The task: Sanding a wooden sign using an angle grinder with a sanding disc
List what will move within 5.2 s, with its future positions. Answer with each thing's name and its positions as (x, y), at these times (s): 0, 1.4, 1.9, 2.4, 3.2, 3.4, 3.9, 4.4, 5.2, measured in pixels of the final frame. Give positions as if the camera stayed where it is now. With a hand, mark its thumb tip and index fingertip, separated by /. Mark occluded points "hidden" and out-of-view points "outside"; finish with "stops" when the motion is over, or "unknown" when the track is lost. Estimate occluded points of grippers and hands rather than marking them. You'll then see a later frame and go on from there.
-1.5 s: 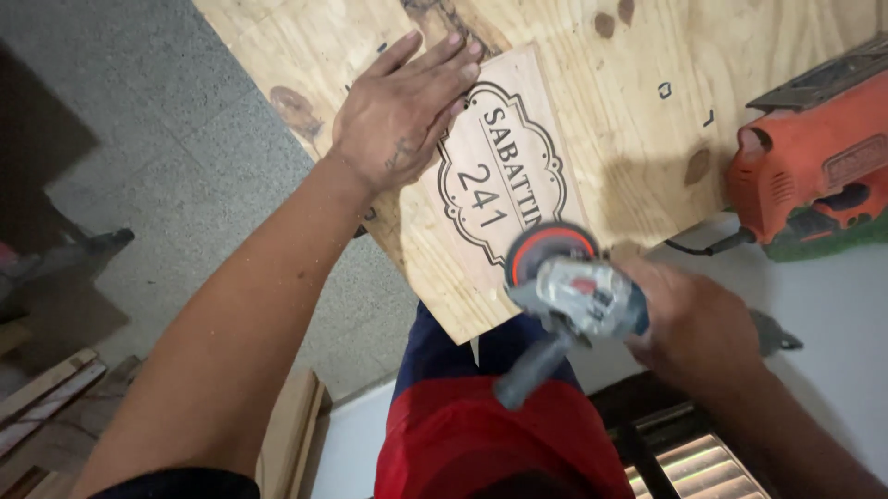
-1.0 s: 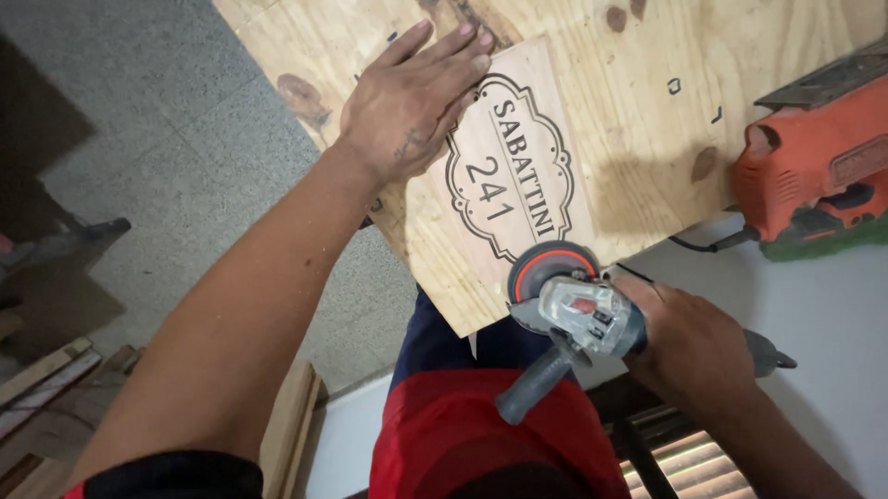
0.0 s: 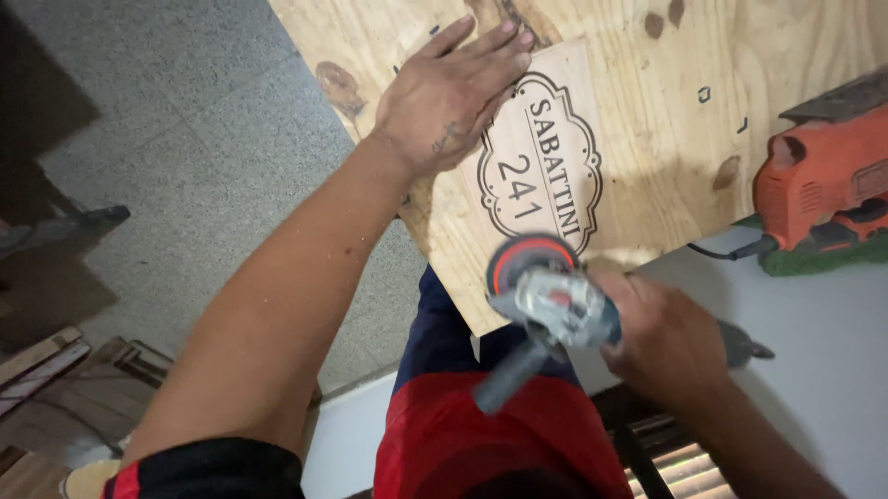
angle grinder with sanding disc: (572, 308) (565, 369) (619, 418) (669, 409) (675, 343) (672, 322) (575, 204) (625, 225) (645, 201)
wooden sign reading SABATTINI 241: (538, 166) (538, 170) (534, 178) (534, 178) (534, 178) (534, 178) (534, 178) (534, 178) (603, 164)
left hand: (511, 86)/(529, 57) (514, 88)/(537, 57) (541, 183)/(543, 104) (595, 245)/(628, 198) (742, 439)/(704, 355) (664, 420)/(631, 356) (511, 285)/(510, 235) (482, 241)/(512, 231) (530, 238)/(539, 193)
right hand: (600, 333)/(593, 281) (592, 386)/(590, 329) (607, 452)/(648, 399) (643, 437)/(687, 401) (670, 386)/(700, 340) (643, 360)/(671, 296) (598, 259)/(617, 187) (652, 274)/(663, 219) (663, 253)/(700, 191)

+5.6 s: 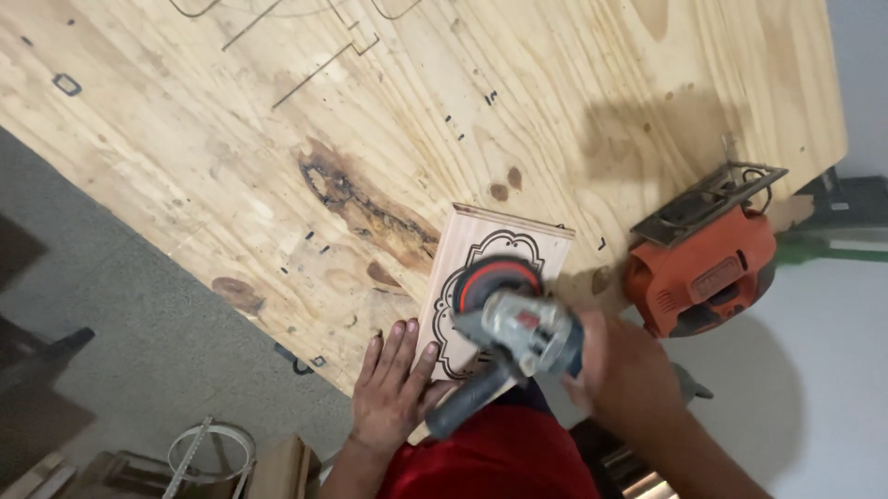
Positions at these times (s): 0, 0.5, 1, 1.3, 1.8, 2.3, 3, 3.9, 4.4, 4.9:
angle grinder with sanding disc: (533, 330) (548, 314) (526, 321) (527, 327) (582, 308) (576, 331) (601, 340) outside outside (609, 498)
wooden sign reading SABATTINI 241: (491, 298) (492, 299) (491, 301) (490, 301) (493, 302) (491, 304) (491, 301) (481, 306) (481, 306) (399, 349)
left hand: (451, 382)/(436, 346) (445, 381)/(438, 345) (446, 380)/(438, 347) (448, 381)/(437, 347) (457, 386)/(439, 345) (459, 384)/(440, 346) (464, 386)/(441, 348) (526, 330)/(553, 289) (522, 321)/(542, 263) (359, 367)/(296, 355)
right hand: (561, 382)/(580, 325) (571, 365)/(589, 300) (562, 360)/(572, 307) (566, 363)/(577, 323) (593, 362)/(623, 292) (599, 374)/(618, 302) (615, 389)/(644, 347) outside/(696, 445) outside outside

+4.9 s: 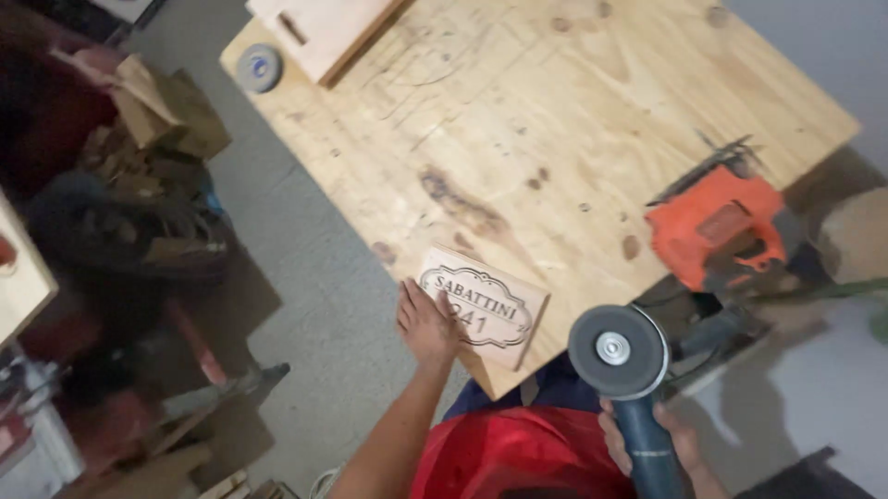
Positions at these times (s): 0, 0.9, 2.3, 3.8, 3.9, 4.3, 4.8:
angle grinder with sanding disc: (627, 385) (632, 344) (541, 286) (665, 357) (686, 341) (628, 251) (590, 201)
wooden sign reading SABATTINI 241: (476, 306) (445, 280) (453, 279) (468, 284) stops
left hand: (443, 294)/(407, 284) (421, 301)/(424, 306) (437, 264)/(438, 241) (475, 268)/(492, 241) (553, 347)/(564, 313) (510, 365)/(517, 342) (494, 275)/(499, 245)
right hand: (661, 410)/(612, 412) (661, 349)/(634, 330) (564, 294)/(555, 257) (671, 402)/(690, 333) (687, 382)/(694, 335) (650, 259)/(611, 270) (606, 196)/(566, 222)

